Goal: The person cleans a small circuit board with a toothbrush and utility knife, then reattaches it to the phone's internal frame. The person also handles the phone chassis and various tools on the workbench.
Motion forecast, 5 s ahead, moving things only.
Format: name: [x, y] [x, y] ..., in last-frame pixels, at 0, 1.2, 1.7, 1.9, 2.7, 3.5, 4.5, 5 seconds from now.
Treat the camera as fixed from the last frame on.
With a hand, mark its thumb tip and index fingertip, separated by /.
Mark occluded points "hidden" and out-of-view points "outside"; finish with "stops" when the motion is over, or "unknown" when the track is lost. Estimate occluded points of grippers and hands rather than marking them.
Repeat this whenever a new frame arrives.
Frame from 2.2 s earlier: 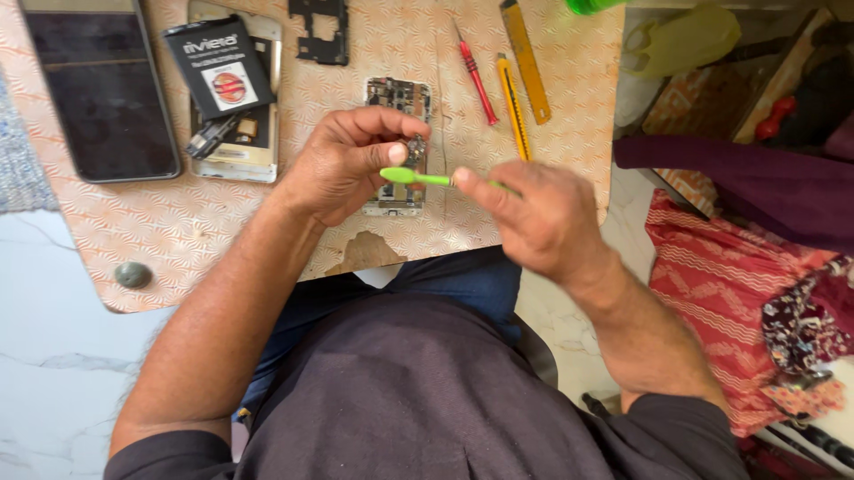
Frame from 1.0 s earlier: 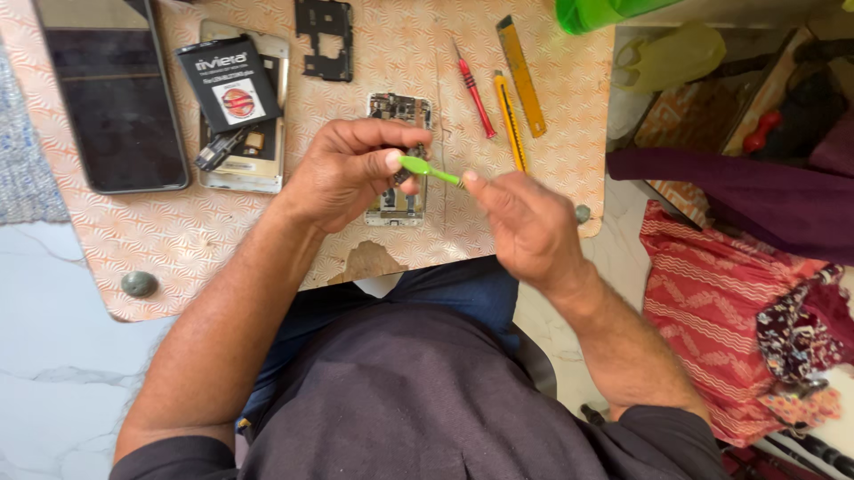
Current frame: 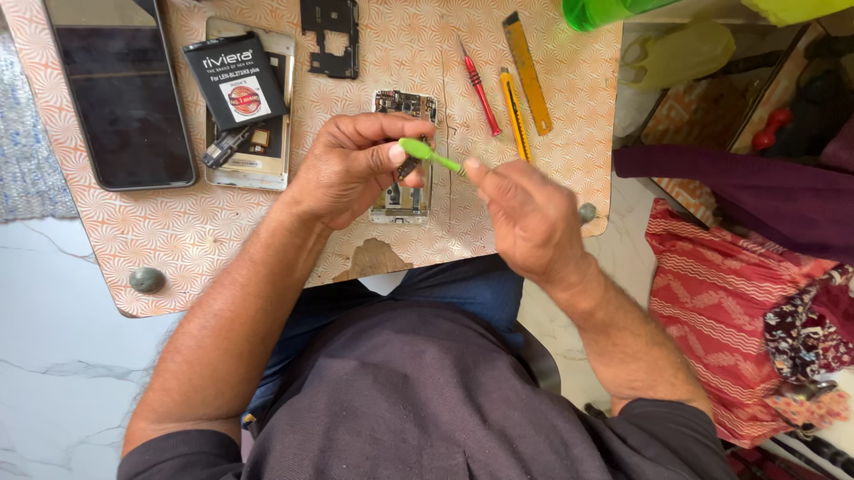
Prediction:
green toothbrush: [456, 167] [456, 177] [521, 172] [511, 176] [443, 185] [466, 159] [462, 152] [467, 165]
left hand: [401, 149]/[421, 128] [400, 176]/[420, 125] [387, 193]/[422, 145] [380, 194]/[420, 144] [392, 178]/[414, 122] [392, 173]/[416, 120] [381, 173]/[411, 122] [384, 167]/[410, 116]
right hand: [488, 187]/[472, 159] [484, 194]/[473, 170] [530, 191]/[534, 165] [519, 196]/[524, 167] [474, 197]/[462, 169] [487, 190]/[469, 161] [481, 183]/[473, 152] [486, 188]/[479, 157]

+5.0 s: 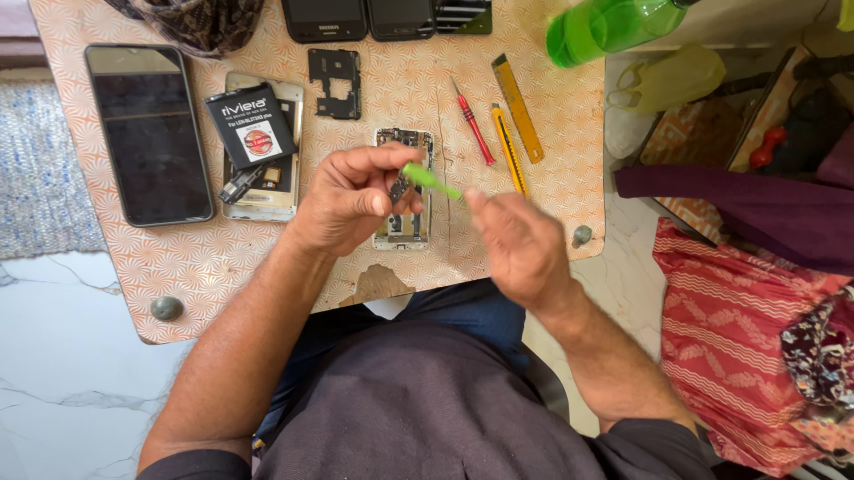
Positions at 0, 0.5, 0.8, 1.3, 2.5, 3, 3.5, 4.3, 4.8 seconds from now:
green toothbrush: [458, 196] [439, 206] [454, 191] [513, 204] [473, 185] stops
small dark circuit board: [399, 187] [405, 176] [399, 184] [399, 170] [409, 197] [411, 194] [413, 192] stops
yellow utility knife: [508, 152] [508, 152] [508, 152] [508, 152] [465, 213] [463, 209] [468, 204] stops
left hand: [381, 200]/[405, 154] [388, 202]/[408, 154] [386, 201]/[406, 153] [377, 198]/[401, 146] [386, 218]/[419, 173] [394, 214]/[422, 169] [395, 212]/[421, 169] [399, 208]/[423, 166] [401, 209]/[426, 169]
right hand: [476, 216]/[467, 189] [476, 220]/[457, 194] [474, 220]/[464, 189] [516, 224]/[521, 201] [474, 231]/[480, 215] [472, 224]/[478, 210] [477, 216]/[483, 204] stops

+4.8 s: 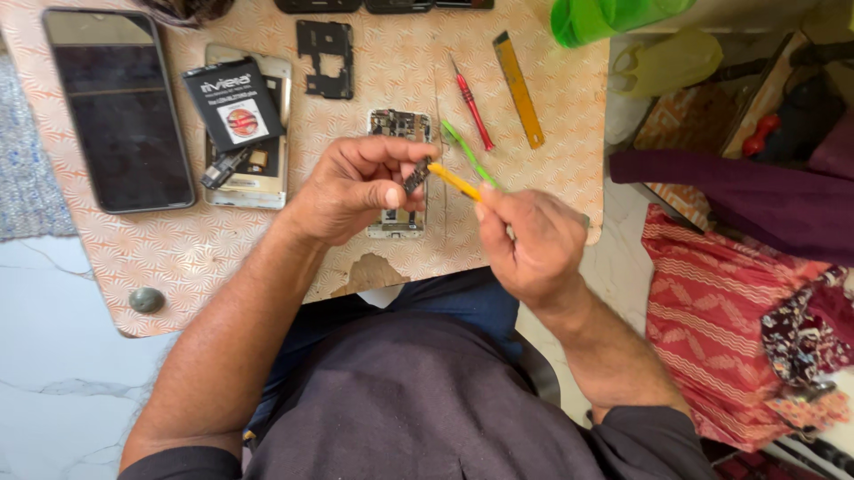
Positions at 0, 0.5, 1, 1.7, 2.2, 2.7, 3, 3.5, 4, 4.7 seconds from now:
small dark circuit board: [416, 175] [419, 176] [421, 172] [425, 173] [439, 191] [437, 238] [411, 244] [409, 249] stops
yellow utility knife: [467, 189] [467, 191] [470, 187] [519, 165] stops
left hand: [401, 197]/[427, 154] [402, 194]/[426, 151] [405, 194]/[429, 150] [417, 200]/[432, 147] [431, 215]/[441, 169] [376, 234]/[372, 203] [379, 263]/[376, 241] [397, 257]/[395, 243] stops
right hand: [483, 204]/[489, 193] [486, 199]/[492, 187] [485, 200]/[493, 188] [526, 178]/[531, 165] [455, 205]/[459, 169] [454, 234]/[450, 220] [428, 245]/[420, 233] [415, 260]/[415, 238] [413, 257]/[411, 234] [413, 260]/[410, 246]

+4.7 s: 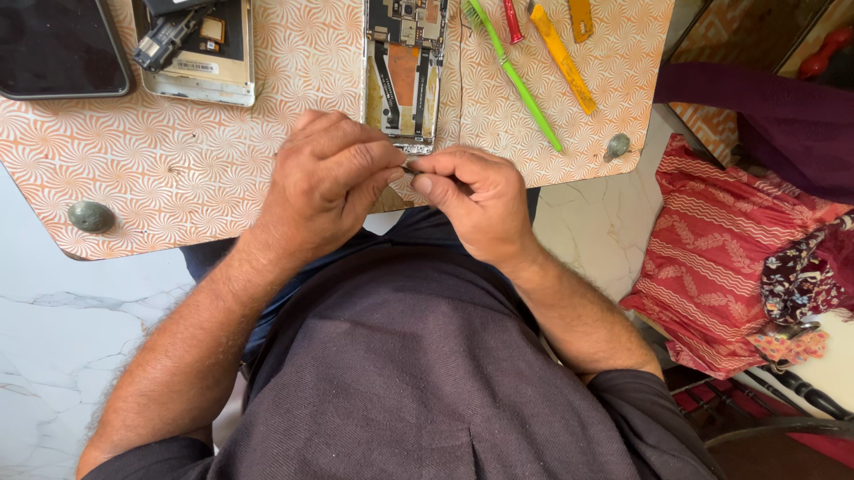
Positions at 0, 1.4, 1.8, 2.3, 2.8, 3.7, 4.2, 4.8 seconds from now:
small dark circuit board: [410, 168] [417, 165] [434, 165] [436, 156] [460, 151] [431, 146] [433, 146] [447, 137]
open phone chassis with exposed motherboard: [403, 65] [403, 65] [403, 65] [418, 62] [398, 75] [377, 52] stops
left hand: [400, 167]/[397, 156] [409, 174]/[427, 145] [411, 153]/[397, 103] [415, 119]/[354, 34] [421, 83]/[417, 87] [391, 93]/[376, 41] [398, 102]/[387, 59] [423, 119]/[387, 59]
right hand: [420, 180]/[416, 161] [439, 193]/[446, 149] [452, 164]/[447, 140] [461, 149]/[455, 148] [480, 144]/[476, 138] [455, 142]/[479, 121] [463, 139]/[491, 125] [482, 130]/[511, 116]

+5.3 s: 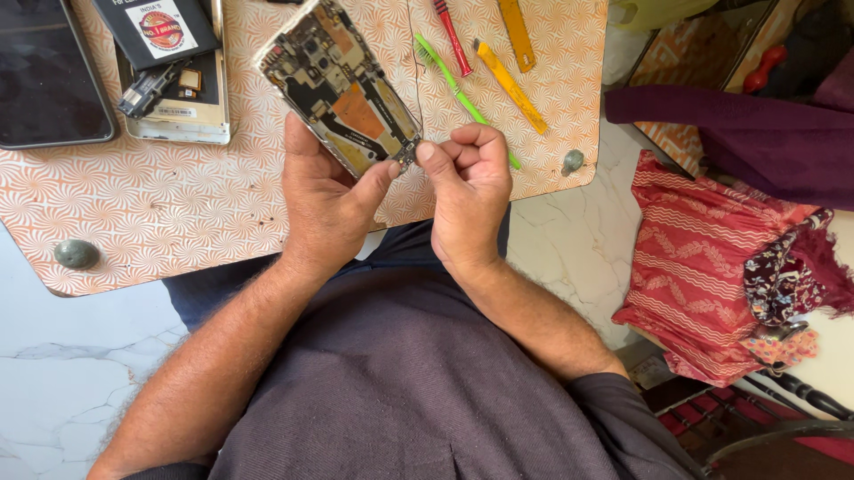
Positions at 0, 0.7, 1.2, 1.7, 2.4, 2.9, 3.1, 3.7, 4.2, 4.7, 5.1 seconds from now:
small dark circuit board: [406, 155] [408, 173] [413, 174] [416, 171] [413, 172] [412, 179] [411, 181] [408, 184] [412, 183] [414, 188] [414, 190]
open phone chassis with exposed motherboard: [342, 91] [345, 94] [350, 95] [353, 93] [353, 93] [361, 97] [361, 99] [359, 103] [364, 102] [371, 106] [371, 105]
left hand: [393, 164]/[344, 103] [384, 173]/[330, 89] [391, 178]/[339, 93] [394, 174]/[343, 97] [391, 172]/[339, 93] [390, 172]/[346, 95] [384, 180]/[342, 94] [380, 191]/[335, 92] [382, 185]/[351, 94] [390, 188]/[359, 96] [388, 192]/[357, 96]
right hand: [427, 148]/[453, 134] [425, 181]/[433, 148] [425, 189]/[440, 153] [429, 182]/[441, 146] [436, 183]/[439, 146] [434, 180]/[441, 149] [436, 182]/[443, 150] [431, 186]/[442, 157] stops

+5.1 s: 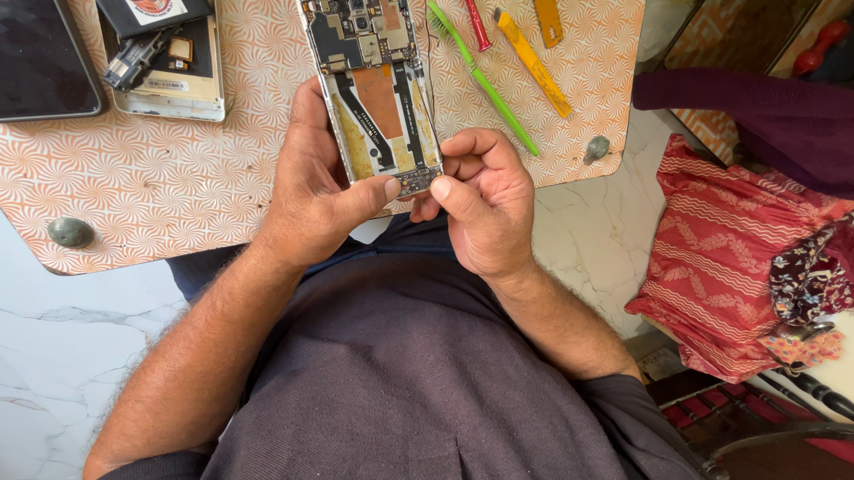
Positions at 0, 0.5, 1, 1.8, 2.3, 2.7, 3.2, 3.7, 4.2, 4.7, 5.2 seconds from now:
small dark circuit board: [416, 181] [415, 178] [411, 178] [415, 158] [420, 169] [421, 165] [412, 177] [407, 179] [411, 180] [415, 179] [420, 179]
open phone chassis with exposed motherboard: [371, 85] [366, 81] [365, 82] [340, 66] [349, 73] [349, 70] [355, 77] [351, 84] [357, 83] [374, 89] [384, 96]
left hand: [388, 183]/[356, 74] [382, 181]/[347, 71] [390, 184]/[345, 71] [392, 168]/[329, 77] [395, 180]/[339, 75] [399, 177]/[342, 76] [368, 181]/[333, 75] [366, 189]/[335, 73] [374, 186]/[344, 74] [383, 181]/[367, 82] [386, 182]/[377, 88]
right hand: [441, 182]/[449, 149] [438, 181]/[445, 146] [430, 180]/[443, 144] [429, 182]/[455, 139] [436, 178]/[446, 153] [433, 184]/[446, 154] [432, 188]/[448, 156] [428, 192]/[444, 161] [429, 192]/[445, 164] [434, 192]/[452, 167] [438, 195]/[456, 169]

